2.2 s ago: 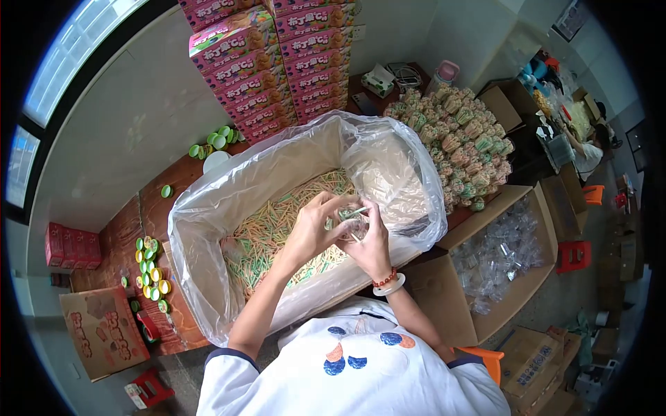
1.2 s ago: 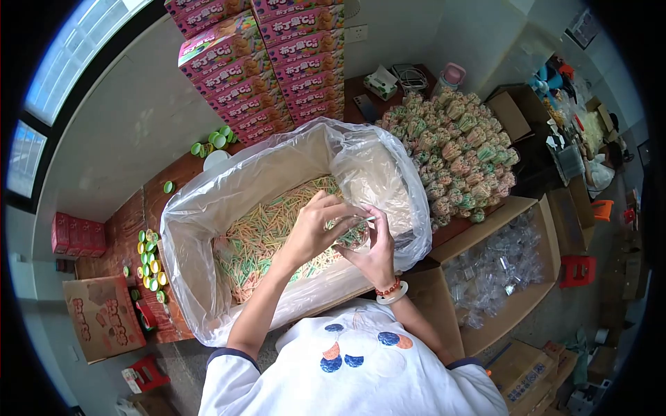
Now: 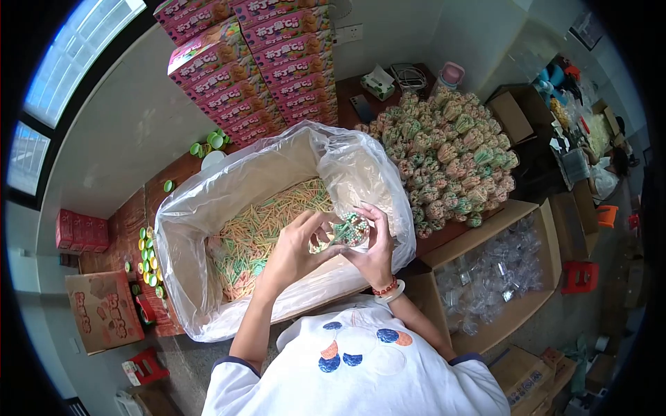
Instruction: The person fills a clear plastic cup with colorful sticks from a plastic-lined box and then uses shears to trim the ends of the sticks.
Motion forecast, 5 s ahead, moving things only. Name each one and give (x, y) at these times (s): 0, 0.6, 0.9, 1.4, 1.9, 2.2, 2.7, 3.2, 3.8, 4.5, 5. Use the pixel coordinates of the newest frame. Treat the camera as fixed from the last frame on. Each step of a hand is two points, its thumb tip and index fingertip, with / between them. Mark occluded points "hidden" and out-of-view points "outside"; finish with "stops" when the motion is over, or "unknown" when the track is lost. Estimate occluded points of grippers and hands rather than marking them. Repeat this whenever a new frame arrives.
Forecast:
clear plastic cup: (352, 231) (457, 200) (509, 180) hidden hidden hidden hidden hidden hidden hidden hidden
clear plastic cup: (214, 248) (214, 248) (214, 248) (214, 248) (220, 242) (285, 235) (365, 222) (324, 231) (310, 232) (336, 206) (323, 216)
handful of colorful sticks: hidden hidden hidden hidden hidden hidden hidden (285, 212) (288, 215) (333, 196) (321, 207)
left hand: (338, 243)/(337, 221) (420, 225)/(423, 181) (338, 179)/(336, 161) (217, 266)/(210, 262) (226, 241)/(213, 240) (269, 249)/(266, 231) (311, 210)/(322, 192) (294, 222)/(293, 213) (308, 227)/(302, 197) (295, 259)/(315, 233) (307, 233)/(305, 213)
right hand: (333, 244)/(362, 206) (441, 209)/(461, 187) (500, 180)/(515, 175) (502, 190)/(516, 186) (271, 247)/(252, 223) (283, 250)/(280, 220) (349, 231)/(370, 210) (316, 236)/(325, 214) (293, 245)/(299, 214) (326, 216)/(333, 189) (315, 229)/(324, 198)

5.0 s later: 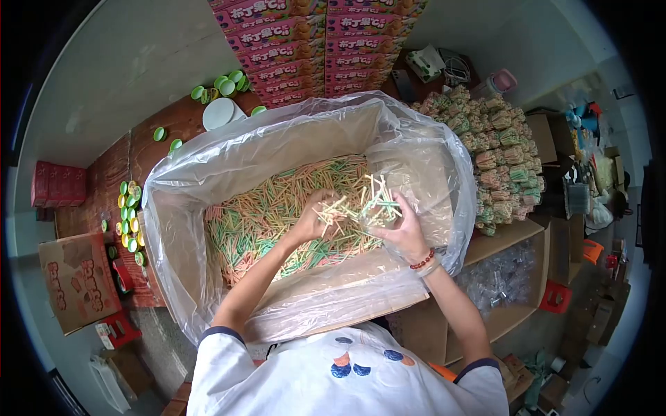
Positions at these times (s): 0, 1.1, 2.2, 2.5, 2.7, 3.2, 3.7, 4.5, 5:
clear plastic cup: (380, 214) (375, 231) (378, 197) (376, 228) (364, 239) (358, 250) (353, 239) (354, 248) (364, 226)
handful of colorful sticks: (332, 212) (364, 211) (387, 181) hidden hidden hidden hidden hidden hidden
handful of colorful sticks: hidden hidden hidden (307, 196) (314, 198) (348, 224) (355, 228) (361, 242) (361, 215)
left hand: (341, 222)/(341, 198) (387, 221)/(383, 198) (309, 227)/(322, 213) (318, 211)/(323, 202) (333, 208)/(339, 196) (359, 239)/(366, 214) (335, 249)/(343, 226) (338, 249)/(359, 234) (315, 230)/(326, 185)
right hand: (369, 229)/(382, 192) (353, 243)/(375, 204) (370, 208)/(376, 179) (361, 243)/(379, 206) (347, 251)/(372, 217) (329, 255)/(363, 217) (332, 241)/(362, 208) (327, 251)/(357, 217) (345, 234)/(386, 193)

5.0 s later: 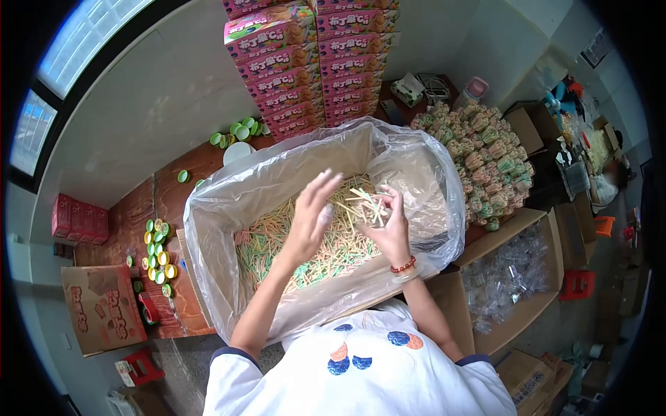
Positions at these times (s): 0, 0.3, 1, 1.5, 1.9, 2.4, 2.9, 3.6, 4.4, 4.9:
clear plastic cup: (370, 212) (386, 220) (372, 227) (365, 236) (369, 239) (364, 241) (364, 243) (380, 234) (394, 231) (401, 232)
handful of colorful sticks: (367, 206) (381, 214) hidden hidden hidden hidden hidden hidden hidden hidden
small bunch of yellow and orange sticks: hidden hidden (333, 210) (364, 221) (366, 230) (365, 231) hidden hidden hidden hidden
left hand: (333, 209)/(337, 176) (347, 253)/(344, 241) (318, 209)/(322, 204) (349, 222)/(356, 215) (349, 239)/(359, 227) (352, 238)/(360, 229) (356, 240)/(371, 228) (378, 242)/(377, 232) (393, 231)/(395, 221) (406, 226)/(408, 213)
right hand: (357, 223)/(384, 187) (376, 233)/(385, 199) (363, 237)/(377, 207) (354, 243)/(372, 213) (354, 247)/(375, 217) (348, 248)/(368, 218) (344, 249)/(368, 218) (366, 243)/(381, 217) (381, 243)/(390, 210) (386, 248)/(401, 211)

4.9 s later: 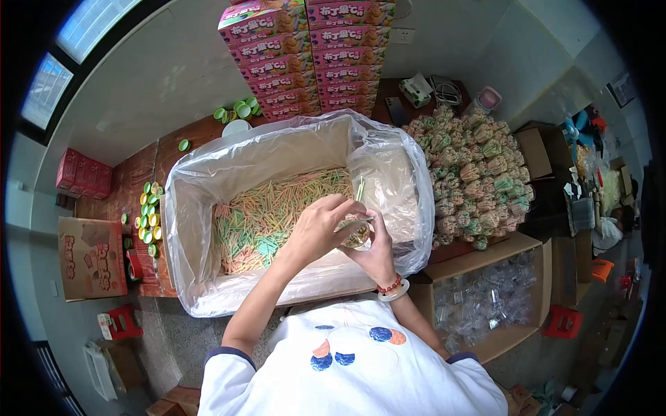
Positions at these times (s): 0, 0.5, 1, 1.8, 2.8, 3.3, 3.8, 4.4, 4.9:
clear plastic cup: (355, 232) (363, 229) (363, 228) (244, 247) (189, 225) (191, 235) (199, 228) (168, 239) (167, 240)
orange and yellow shears: hidden hidden hidden (147, 299) (201, 275) (202, 277) (159, 282) (178, 267) (188, 271)
left hand: (355, 227)/(360, 213) (357, 218)/(360, 207) (351, 220)/(355, 208) (223, 251)/(221, 240) (215, 275)/(199, 278) (208, 279)/(195, 281) (160, 277)/(165, 284) (173, 283)/(159, 267) (181, 288)/(173, 279)
right hand: (337, 244)/(359, 210) (348, 246)/(367, 207) (346, 246)/(362, 204) (239, 267)/(239, 227) (181, 230)/(196, 205) (189, 250)/(189, 218) (191, 245)/(198, 211) (174, 256)/(156, 224) (174, 252)/(152, 224)

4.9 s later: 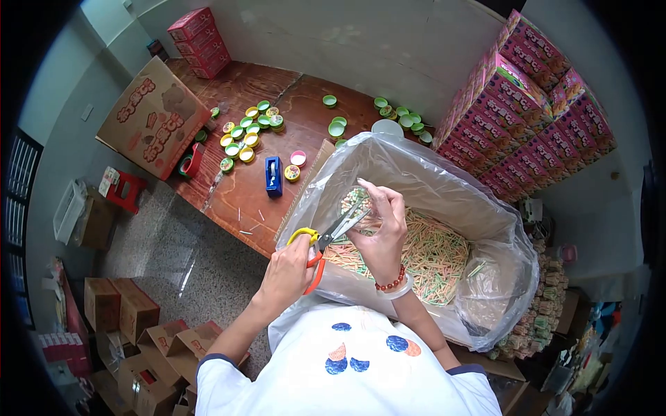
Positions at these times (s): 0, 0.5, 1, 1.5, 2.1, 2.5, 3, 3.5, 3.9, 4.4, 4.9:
clear plastic cup: (361, 211) (313, 210) (450, 254) (475, 297) (523, 317) (519, 301) hidden hidden hidden hidden hidden
orange and yellow shears: (322, 242) (218, 262) (247, 219) (340, 210) (413, 256) (363, 258) (301, 246) (270, 259) (364, 274) (373, 273) (378, 283)
single pale stick: hidden hidden hidden hidden hidden hidden hidden hidden (417, 238) (404, 251) (402, 257)
left hand: (311, 259)/(307, 243) (226, 262)/(236, 259) (262, 221)/(265, 213) (334, 219)/(336, 212) (439, 252)/(436, 244) (400, 263)/(393, 258) (339, 245)/(338, 240) (301, 254)/(303, 251) (370, 295)/(376, 266) (384, 299)/(389, 272) (386, 304)/(391, 280)
right hand: (349, 225)/(362, 183) (297, 236)/(311, 188) (438, 261)/(462, 237) (465, 300)/(485, 296) (516, 315)/(531, 316) (516, 300)/(530, 303) (470, 255)/(473, 245) (399, 245)/(398, 241) (422, 236)/(419, 233) (404, 255)/(404, 251) (405, 262)/(405, 257)

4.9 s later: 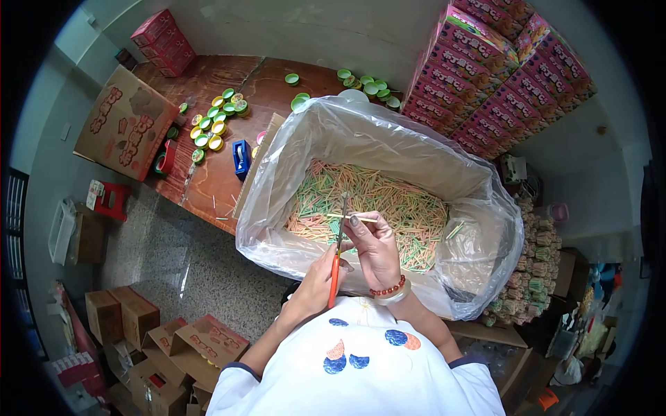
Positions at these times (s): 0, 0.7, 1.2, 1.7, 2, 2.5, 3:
orange and yellow shears: (338, 250) (294, 251) (211, 239) (221, 225) (221, 216) (226, 203) (218, 211)
single pale stick: (352, 217) (305, 220) (225, 198) (237, 198) (237, 191) (241, 177) (352, 206)
left hand: (343, 270)/(348, 244) (305, 272)/(315, 256) (222, 244)/(241, 246) (219, 240)/(220, 233) (219, 235)/(225, 219) (223, 216)/(228, 206) (224, 212)/(230, 220)
right hand: (355, 223)/(355, 218) (303, 223)/(303, 219) (220, 199)/(223, 196) (239, 204)/(233, 196) (239, 196)/(232, 188) (241, 181)/(239, 174) (352, 206)/(352, 206)

